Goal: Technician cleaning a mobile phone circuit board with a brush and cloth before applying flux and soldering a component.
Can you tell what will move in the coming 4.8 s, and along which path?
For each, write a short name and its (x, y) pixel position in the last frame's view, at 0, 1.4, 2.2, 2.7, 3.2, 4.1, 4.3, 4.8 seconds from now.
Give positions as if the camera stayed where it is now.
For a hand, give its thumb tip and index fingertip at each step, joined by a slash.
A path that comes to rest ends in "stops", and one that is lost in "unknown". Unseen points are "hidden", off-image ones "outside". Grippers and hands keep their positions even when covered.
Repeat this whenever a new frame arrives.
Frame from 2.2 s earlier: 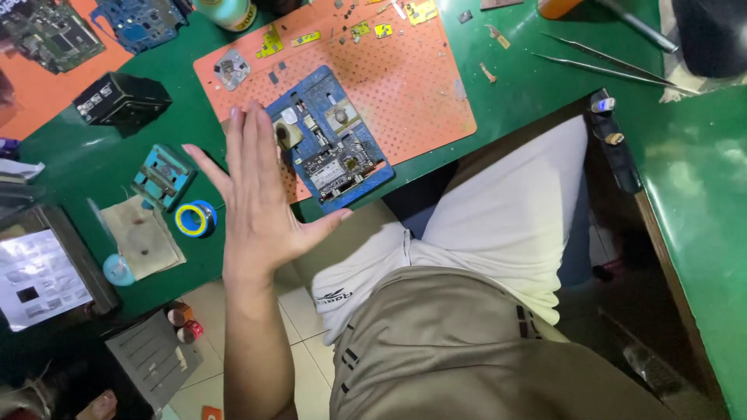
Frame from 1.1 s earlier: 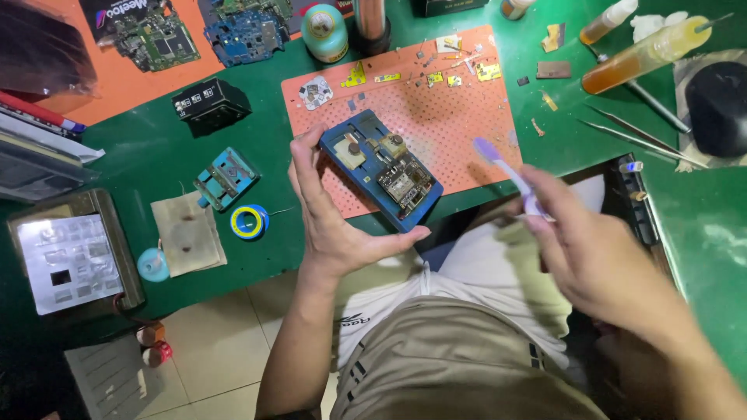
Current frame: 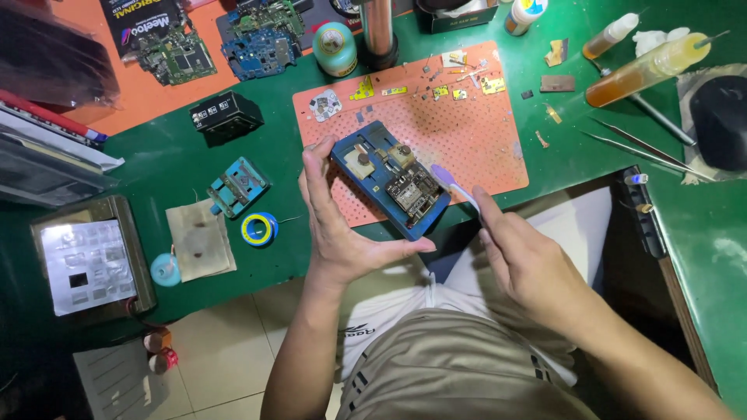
blue board holder with phone circuit board: (391, 180) (391, 177) (391, 176) (396, 172) (393, 174) (394, 174) (396, 176) (397, 162)
purple and white toothbrush: (479, 208) (459, 216) (462, 216) (462, 218) (470, 216) (458, 218) (458, 225) (477, 230)
left hand: (435, 247)/(308, 156) (434, 250)/(312, 154) (435, 249)/(312, 154) (434, 247)/(316, 152) (434, 247)/(318, 154) (431, 250)/(319, 155) (431, 250)/(319, 153) (424, 227)/(340, 148)
right hand: (483, 242)/(476, 193) (466, 252)/(459, 200) (468, 252)/(460, 202) (470, 248)/(467, 200) (471, 247)/(470, 199) (462, 248)/(458, 203) (462, 252)/(458, 207) (480, 251)/(479, 209)

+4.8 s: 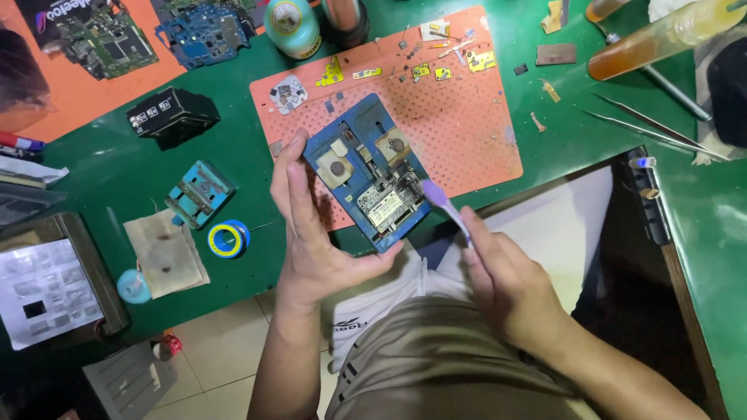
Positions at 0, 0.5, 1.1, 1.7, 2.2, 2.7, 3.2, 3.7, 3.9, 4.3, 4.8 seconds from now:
blue board holder with phone circuit board: (368, 173) (375, 165) (379, 162) (384, 152) (383, 163) (380, 176) (373, 192) (369, 192) (364, 191) (361, 190) (356, 189)
purple and white toothbrush: (466, 231) (484, 223) (472, 227) (481, 222) (496, 211) (604, 223) (640, 119) (650, 120) stops
small white cloth: (668, 6) (668, 6) (668, 6) (668, 6) (668, 6) (668, 6) (668, 6) (669, 2) outside (464, 218) (388, 199)
left hand: (405, 239)/(293, 170) (408, 235)/(307, 173) (413, 235)/(308, 166) (408, 224)/(322, 160) (417, 240)/(309, 164) (419, 256)/(300, 165) (407, 253)/(312, 183) (405, 255)/(311, 183) (403, 252)/(311, 183) (401, 253)/(308, 176) (400, 250)/(311, 171)
right hand: (470, 258)/(467, 213) (487, 245)/(486, 201) (478, 250)/(478, 208) (484, 244)/(488, 203) (500, 231)/(502, 187) (599, 256)/(622, 201) (657, 148)/(660, 122) (702, 25)/(695, 30) outside (482, 216)/(465, 198) (397, 198)/(390, 184)

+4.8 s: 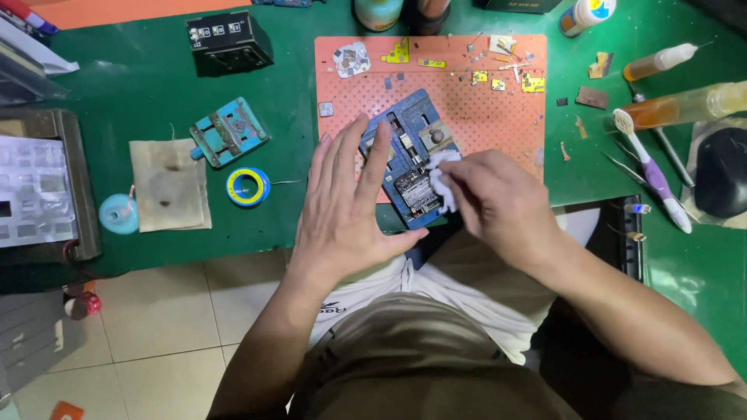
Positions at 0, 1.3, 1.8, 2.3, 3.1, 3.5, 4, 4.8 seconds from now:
small white cloth: (444, 177) (450, 166) (482, 156) (445, 169) (465, 153) (470, 172) (472, 178) (457, 166)
left hand: (427, 232)/(386, 128) (431, 215)/(393, 138) (429, 227)/(394, 137) (427, 228)/(396, 138) (428, 227)/(397, 144) (429, 225)/(399, 145) (430, 224)/(396, 142) (430, 233)/(394, 142)
right hand: (446, 180)/(442, 165) (450, 175)/(449, 162) (489, 165)/(496, 152) (459, 195)/(439, 171) (474, 165)/(473, 152) (479, 191)/(467, 176) (482, 189)/(475, 188) (469, 183)/(458, 178)

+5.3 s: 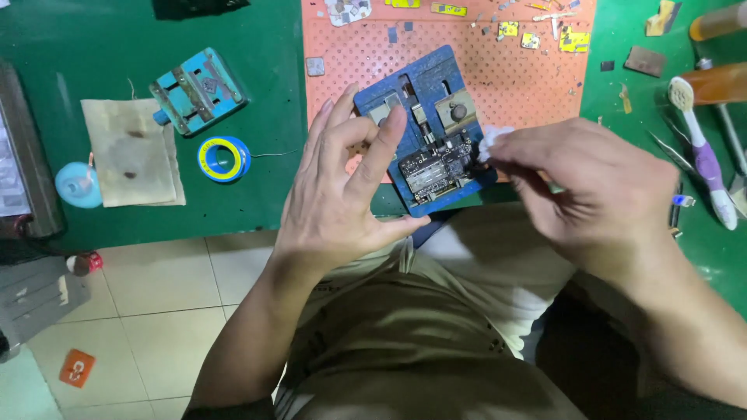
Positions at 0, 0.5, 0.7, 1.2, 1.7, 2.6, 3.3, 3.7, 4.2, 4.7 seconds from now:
blue board holder with phone circuit board: (425, 132) (424, 133) (426, 132) (431, 128) (432, 129) (428, 128) (427, 145) (427, 167) outside (42, 71)
small white cloth: (491, 142) (452, 154) (458, 164) (618, 108) (580, 134) (493, 165) (577, 138) (633, 141) (652, 104) hidden
left hand: (434, 221)/(398, 118) (433, 225)/(400, 121) (435, 216)/(402, 125) (436, 208)/(401, 119) (435, 217)/(390, 115) (431, 212)/(406, 138) (435, 247)/(424, 117) (441, 240)/(484, 119) (82, 199)/outside (79, 167)/outside
right hand: (509, 152)/(493, 158) (459, 176)/(447, 172) (469, 187)/(456, 180) (623, 115)/(642, 100) (590, 130)/(588, 123) (519, 175)/(503, 163) (589, 159)/(585, 134) (659, 158)/(632, 133) (649, 127)/(640, 105) unknown

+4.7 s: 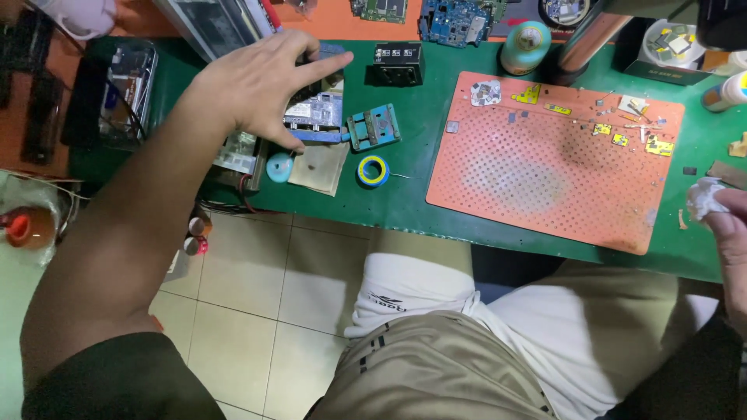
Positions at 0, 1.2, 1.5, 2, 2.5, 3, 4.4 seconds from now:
blue board holder with phone circuit board: (313, 93) (331, 90) stops
small white cloth: hidden outside outside (746, 301) outside outside outside
small teal chip vise: (373, 127) (408, 130) (560, 189) (561, 190) (561, 190) (561, 190) (555, 183)
blue and yellow solder wire spool: (372, 171) (372, 171) (372, 171) (372, 171) (370, 166) (395, 158) (396, 146)
large needle bottle of amber flux: outside outside outside outside outside outside (649, 263)
left hand: (298, 149)/(344, 56) (421, 154)/(433, 88) (554, 206)/(610, 159) (415, 198)/(405, 148) (393, 173)/(386, 133) (420, 165)/(426, 137) (552, 209)/(610, 106)

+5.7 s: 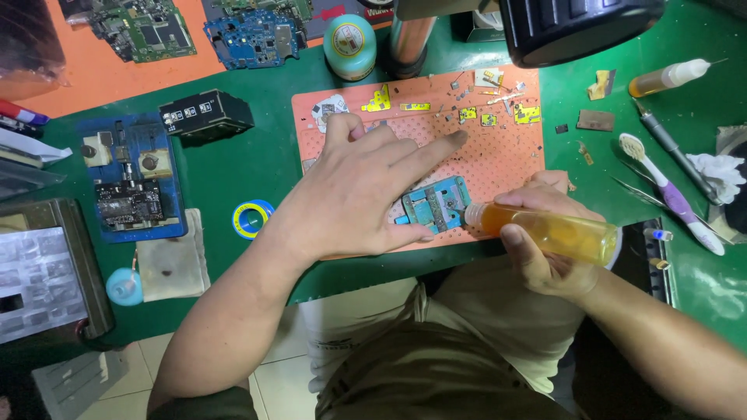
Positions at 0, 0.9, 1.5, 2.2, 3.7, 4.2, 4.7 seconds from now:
small teal chip vise: (435, 208) (442, 213) (436, 216) (442, 216) (443, 253) (440, 241) (440, 241)
large needle bottle of amber flux: (545, 232) outside (531, 269) outside outside stops
left hand: (429, 243)/(459, 135) (428, 245)/(454, 135) (419, 238)/(448, 136) (428, 240)/(447, 144) (439, 257)/(460, 151) (393, 218)/(413, 188) (356, 183)/(371, 167)
right hand: (506, 232)/(503, 202) (682, 341)/outside (523, 290)/(512, 244) outside unknown

